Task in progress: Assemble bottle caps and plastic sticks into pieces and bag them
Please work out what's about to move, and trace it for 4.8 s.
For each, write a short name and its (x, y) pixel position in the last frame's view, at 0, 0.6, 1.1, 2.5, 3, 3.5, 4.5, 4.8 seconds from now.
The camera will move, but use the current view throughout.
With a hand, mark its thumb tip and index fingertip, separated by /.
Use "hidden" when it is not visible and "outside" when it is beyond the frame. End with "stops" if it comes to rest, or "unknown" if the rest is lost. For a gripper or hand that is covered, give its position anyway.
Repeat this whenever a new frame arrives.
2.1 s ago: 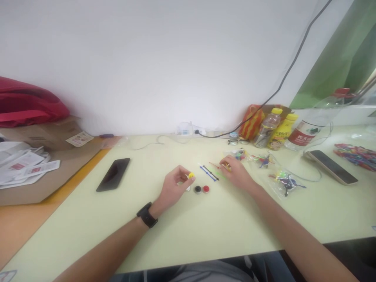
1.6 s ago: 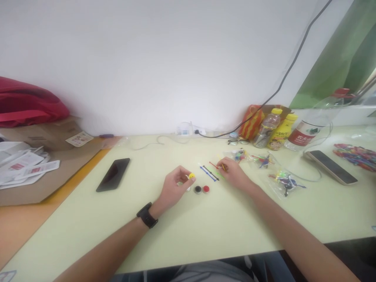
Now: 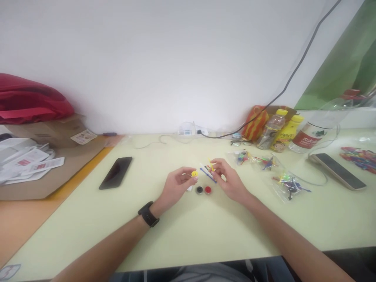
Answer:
yellow bottle cap: (194, 174) (200, 179) stops
yellow plastic stick: (212, 167) (193, 178) (193, 183) (201, 189) (202, 185) (204, 187) stops
left hand: (197, 179)/(196, 173) (203, 185)/(201, 178) (202, 184)/(203, 180) (200, 182)/(199, 178) (200, 183)/(199, 179) (202, 184)/(200, 180) (203, 186)/(204, 180) (201, 183)/(202, 178)
right hand: (213, 173)/(211, 165) (208, 180)/(201, 174) (208, 184)/(203, 181) (211, 180)/(208, 165) (209, 180)/(213, 183) (208, 180)/(207, 174) (205, 185)/(206, 183) (210, 179)/(210, 165)

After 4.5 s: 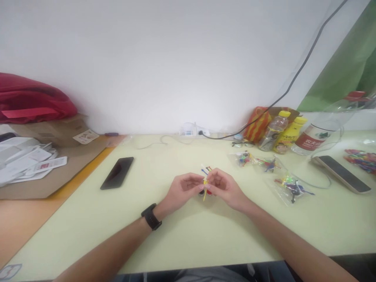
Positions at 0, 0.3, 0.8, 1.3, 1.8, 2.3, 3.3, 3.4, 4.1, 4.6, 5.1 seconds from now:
yellow bottle cap: (205, 183) (204, 182) (203, 181) (205, 182) (203, 181) (204, 181) (204, 181) (205, 181) (200, 177) (200, 177) (204, 181)
left hand: (205, 187)/(206, 181) (203, 185)/(204, 180) (202, 184)/(203, 179) (203, 186)/(204, 181) (202, 183)/(203, 179) (203, 184)/(204, 180) (203, 184)/(204, 180) (203, 184)/(205, 180) (200, 180)/(199, 176) (200, 180)/(198, 176) (203, 184)/(202, 180)
right hand: (207, 186)/(208, 184) (213, 180)/(212, 166) (218, 173)/(226, 190) (207, 187)/(209, 185) (216, 183)/(230, 202) (207, 186)/(208, 182) (207, 186)/(208, 182) (207, 186)/(207, 182) (219, 169)/(221, 187) (221, 168)/(232, 192) (206, 185)/(209, 182)

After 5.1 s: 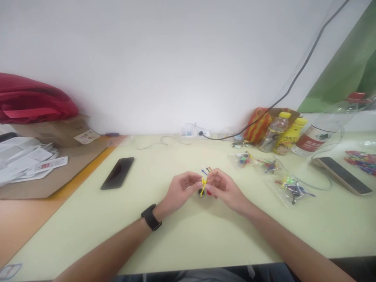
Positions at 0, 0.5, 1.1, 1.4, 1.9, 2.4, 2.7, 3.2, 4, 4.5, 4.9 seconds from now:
right hand: (206, 186)/(209, 183) (216, 177)/(229, 196) (207, 186)/(210, 185) (216, 180)/(216, 192) (207, 185)/(209, 181) (209, 193)/(222, 210) (208, 185)/(210, 184) (215, 196)/(219, 206) (214, 178)/(213, 181) (216, 176)/(221, 195) (208, 186)/(211, 186)

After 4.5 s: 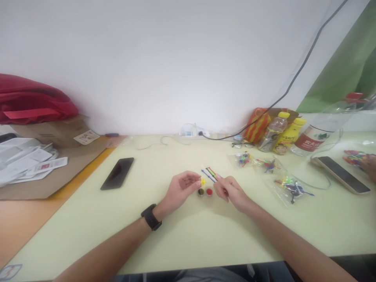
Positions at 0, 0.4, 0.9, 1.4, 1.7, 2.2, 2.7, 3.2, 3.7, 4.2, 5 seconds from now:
yellow bottle cap: (203, 182) (204, 182) (203, 181) (205, 182) (205, 181) (230, 168) (228, 169) hidden hidden hidden hidden
green bottle cap: hidden hidden hidden hidden hidden hidden (181, 179) (181, 179) (183, 175) (185, 172) (184, 170)
left hand: (202, 184)/(201, 180) (203, 185)/(202, 181) (201, 184)/(201, 180) (203, 186)/(202, 181) (204, 187)/(204, 181) (196, 182)/(197, 178) (191, 176)/(191, 173) (181, 170)/(187, 171) (182, 178)/(187, 175) (187, 175)/(187, 173) (188, 172)/(185, 172)
right hand: (215, 176)/(220, 194) (207, 185)/(211, 186) (210, 182)/(211, 174) (206, 187)/(209, 184) (208, 182)/(209, 184) (230, 170)/(228, 171) (228, 170)/(229, 172) (228, 168)/(227, 168) (218, 179)/(215, 180) (220, 178)/(218, 181) (220, 178)/(218, 181)

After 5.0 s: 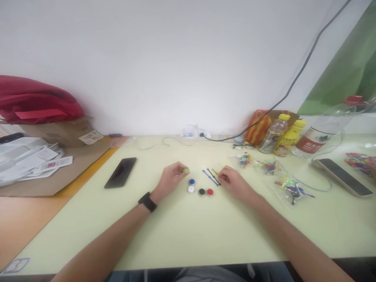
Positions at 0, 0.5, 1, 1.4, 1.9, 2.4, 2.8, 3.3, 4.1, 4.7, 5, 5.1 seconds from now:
green bottle cap: (186, 170) (189, 171) (190, 170) (194, 159) (201, 146) (202, 166) (202, 174) (201, 174) (204, 174) (203, 172) stops
green plastic stick: (216, 173) (216, 171) (217, 167) (210, 158) (195, 143) (197, 162) (196, 168) (199, 168) (199, 170) stops
left hand: (190, 172)/(187, 172) (191, 173)/(188, 170) (193, 175)/(191, 169) (198, 164)/(196, 159) (204, 152)/(207, 145) (207, 173)/(209, 168) (204, 181)/(207, 172) (202, 182)/(205, 173) (202, 178)/(206, 177) (201, 175)/(201, 172) stops
right hand: (221, 179)/(219, 182) (220, 178)/(219, 181) (219, 172)/(218, 173) (210, 165)/(212, 162) (206, 145)/(205, 143) (208, 171)/(208, 173) (211, 182)/(207, 183) (211, 181)/(206, 182) (210, 172)/(208, 172) (214, 170)/(211, 172) (214, 168)/(214, 174) (214, 169)/(211, 163)

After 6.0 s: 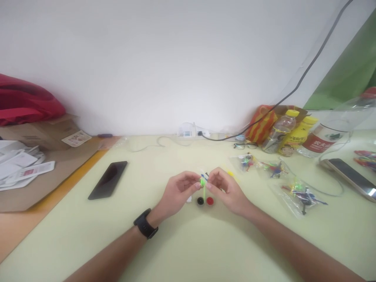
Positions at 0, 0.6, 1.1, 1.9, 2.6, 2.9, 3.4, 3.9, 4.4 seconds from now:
right hand: (207, 184)/(211, 186) (211, 183)/(209, 169) (211, 182)/(217, 191) (212, 182)/(222, 199) (210, 183)/(210, 172) (214, 178)/(221, 198) (209, 185)/(207, 173) (217, 176)/(226, 197) (207, 186)/(209, 184)

